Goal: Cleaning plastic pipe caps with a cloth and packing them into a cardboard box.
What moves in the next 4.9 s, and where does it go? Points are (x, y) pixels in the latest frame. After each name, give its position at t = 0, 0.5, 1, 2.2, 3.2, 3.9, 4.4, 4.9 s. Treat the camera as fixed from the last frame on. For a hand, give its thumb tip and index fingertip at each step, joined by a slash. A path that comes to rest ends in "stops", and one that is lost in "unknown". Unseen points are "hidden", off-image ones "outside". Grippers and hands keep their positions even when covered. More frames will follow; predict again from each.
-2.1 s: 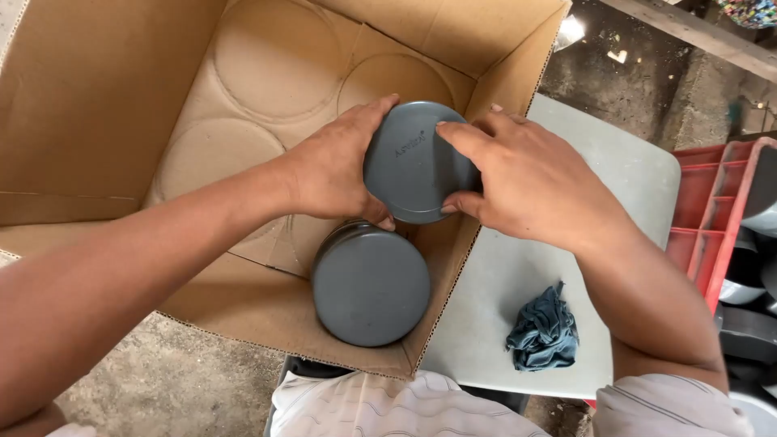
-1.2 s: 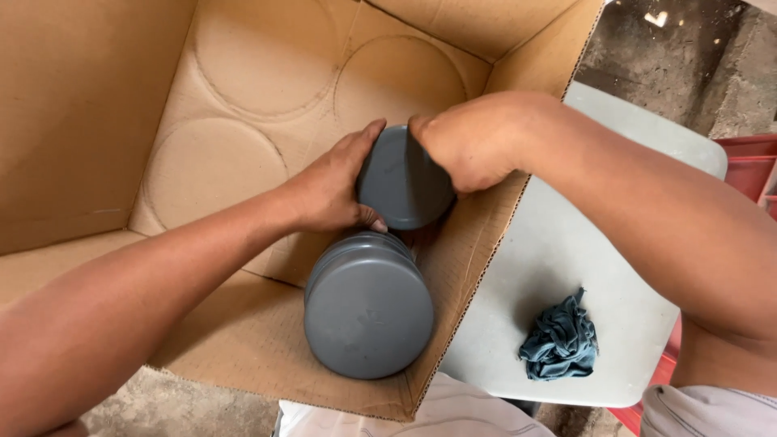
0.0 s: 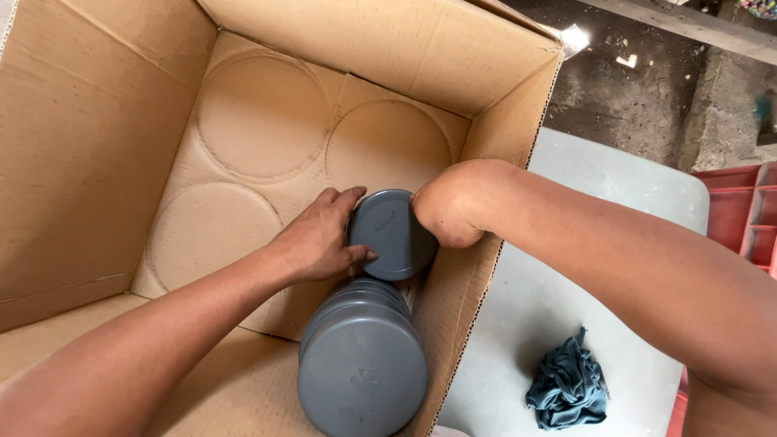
gray plastic pipe cap: (393, 234) (395, 237) (389, 259) stops
dark blue cloth: (567, 385) (567, 385) (567, 385) (561, 380) (547, 348) (519, 322) stops
left hand: (371, 252)/(361, 189) (369, 246)/(379, 198) (392, 261)/(413, 226) outside/(636, 407) (603, 420)/(632, 404) outside outside outside
right hand: (455, 229)/(469, 231) (447, 226)/(438, 228) (469, 289)/(444, 252) outside/(636, 425) (622, 414)/(643, 406) outside outside outside

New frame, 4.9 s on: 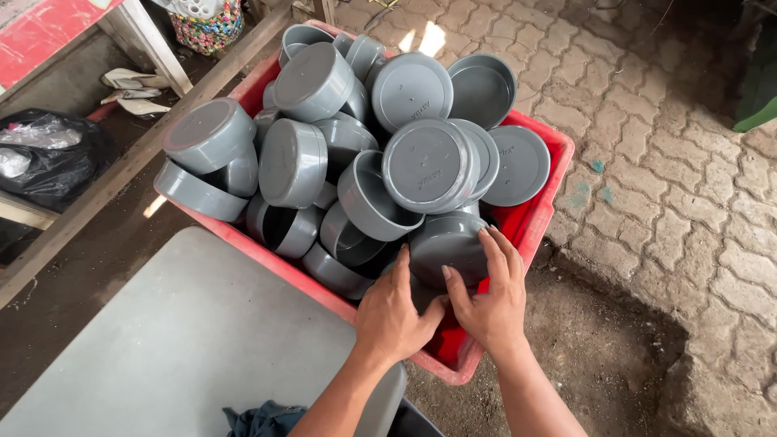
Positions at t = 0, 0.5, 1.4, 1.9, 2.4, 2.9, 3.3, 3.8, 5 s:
dark blue cloth: (265, 422) (265, 422) (265, 422) (290, 396) (316, 423) (296, 429) outside outside outside
gray plastic pipe cap: (448, 249) (441, 246) outside outside outside outside outside outside outside
left hand: (442, 301)/(404, 245) (425, 311)/(391, 259) outside outside outside outside outside outside outside
right hand: (449, 271)/(482, 232) (455, 288)/(495, 256) outside outside outside outside outside outside outside

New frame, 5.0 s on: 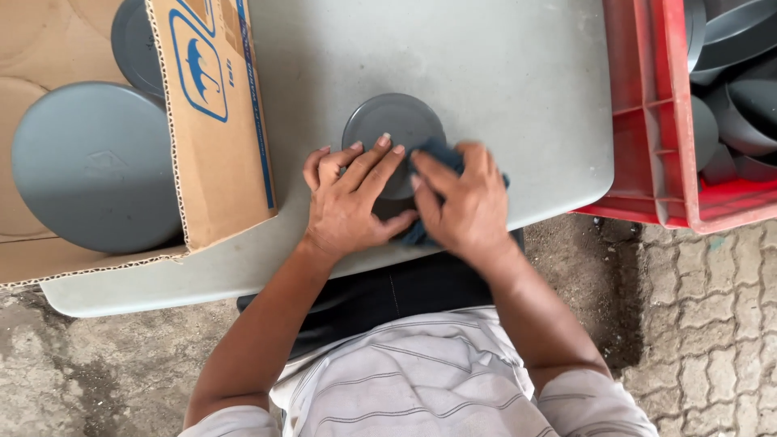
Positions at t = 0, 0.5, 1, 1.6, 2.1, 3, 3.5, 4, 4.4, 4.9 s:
dark blue cloth: (447, 185) (433, 191) (460, 143) (457, 163) (438, 208) (462, 165) (452, 192) (457, 159) (463, 161) (436, 206)
gray plastic pipe cap: (393, 146) (394, 151) (407, 155) (402, 156) (400, 153) (405, 159) (398, 158) (407, 155) (406, 154) (394, 150)
left hand: (415, 204)/(402, 148) (404, 197)/(390, 142) (413, 210)/(413, 172) (420, 217)/(409, 171) (396, 194)/(403, 151) (417, 225)/(416, 178) (403, 202)/(398, 151) (413, 203)/(398, 142) (419, 217)/(409, 161) (403, 195)/(404, 157)
right hand: (418, 183)/(415, 158) (402, 194)/(399, 168) (431, 135)/(422, 116) (424, 164)/(417, 147) (378, 228)/(381, 204) (434, 159)/(422, 140) (399, 212)/(387, 200) (430, 156)/(420, 139) (433, 161)/(421, 142) (393, 215)/(404, 176)

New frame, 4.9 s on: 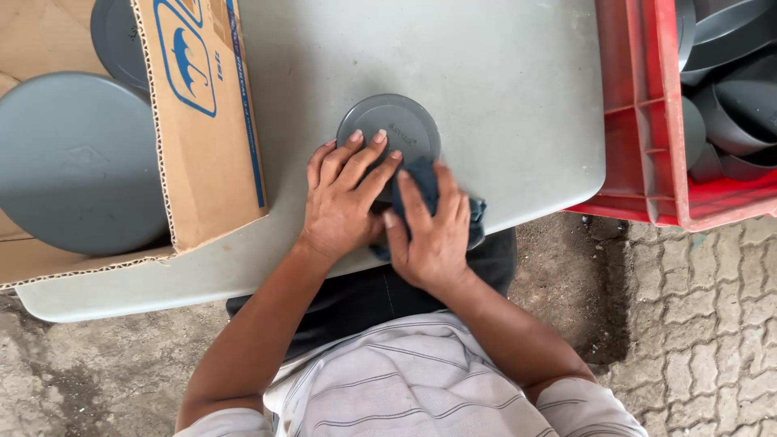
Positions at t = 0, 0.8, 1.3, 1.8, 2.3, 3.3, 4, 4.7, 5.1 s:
dark blue cloth: (432, 204) (433, 206) (448, 171) (460, 150) (453, 172) (459, 147) (456, 152) (466, 167) (468, 159)
gray plastic pipe cap: (388, 147) (392, 142) (388, 145) (392, 157) (389, 152) (394, 161) (398, 167) (405, 173) (410, 175)
left hand: (398, 194)/(400, 154) (395, 195)/(397, 150) (395, 195)/(398, 150) (406, 212)/(409, 179) (414, 216)/(409, 169) (405, 209)/(399, 161) (395, 208)/(403, 167) (406, 218)/(411, 171) (414, 233)/(415, 191)
right hand: (388, 213)/(400, 173) (385, 216)/(400, 174) (405, 178)/(413, 136) (428, 138)/(412, 118) (418, 175)/(411, 145) (418, 145)/(405, 119) (421, 149)/(408, 127) (433, 155)/(440, 121) (427, 161)/(420, 142)

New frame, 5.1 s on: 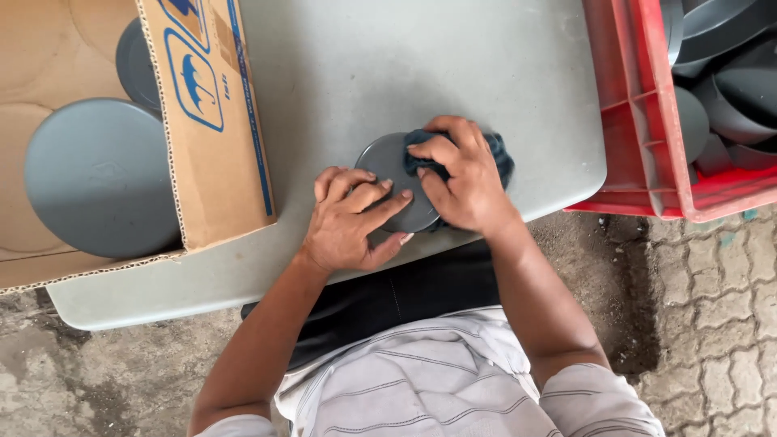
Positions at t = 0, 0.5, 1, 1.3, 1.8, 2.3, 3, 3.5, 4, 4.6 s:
dark blue cloth: (459, 164) (452, 200) (451, 181) (455, 192) (456, 191) (457, 168) (463, 163) (456, 194) (461, 210) (471, 183)
gray plastic pipe cap: (403, 182) (393, 173) (393, 181) (395, 181) (399, 175) (395, 184) (403, 192) (400, 198) (399, 188) (401, 195)
left hand: (410, 237)/(409, 196) (414, 221)/(400, 176) (417, 226)/(404, 183) (419, 234)/(409, 186) (411, 220)/(399, 179) (403, 226)/(401, 195) (403, 240)/(410, 206) (425, 256)/(419, 216) (409, 239)/(411, 210) (402, 244)/(422, 220)
right hand: (420, 168)/(412, 150) (422, 200)/(419, 172) (420, 175)/(414, 151) (427, 183)/(417, 162) (423, 189)/(422, 158) (414, 171)/(398, 159) (421, 167)/(397, 156) (430, 190)/(413, 170) (433, 214)/(417, 189) (429, 193)/(407, 178)

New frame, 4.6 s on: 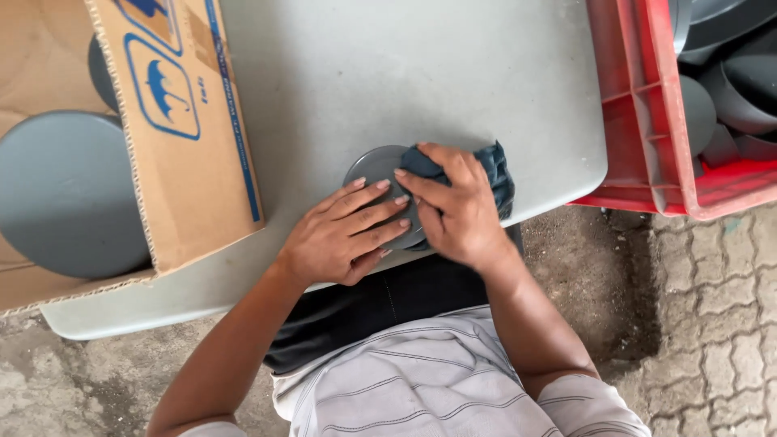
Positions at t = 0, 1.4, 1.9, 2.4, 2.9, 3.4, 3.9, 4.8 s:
dark blue cloth: (464, 182) (446, 211) (444, 165) (434, 206) (466, 180) (455, 183) (448, 195) (440, 200)
left hand: (392, 247)/(412, 222) (403, 239)/(394, 202) (395, 235)/(391, 191) (391, 253)/(367, 179) (397, 228)/(383, 157) (405, 241)/(391, 170) (412, 241)/(404, 179) (367, 199)/(360, 152)
right hand: (420, 193)/(396, 179) (409, 217)/(396, 192) (401, 149)/(381, 131) (431, 216)/(435, 167) (437, 205)/(421, 167) (400, 226)/(390, 187) (439, 208)/(419, 170) (460, 199)/(455, 154)

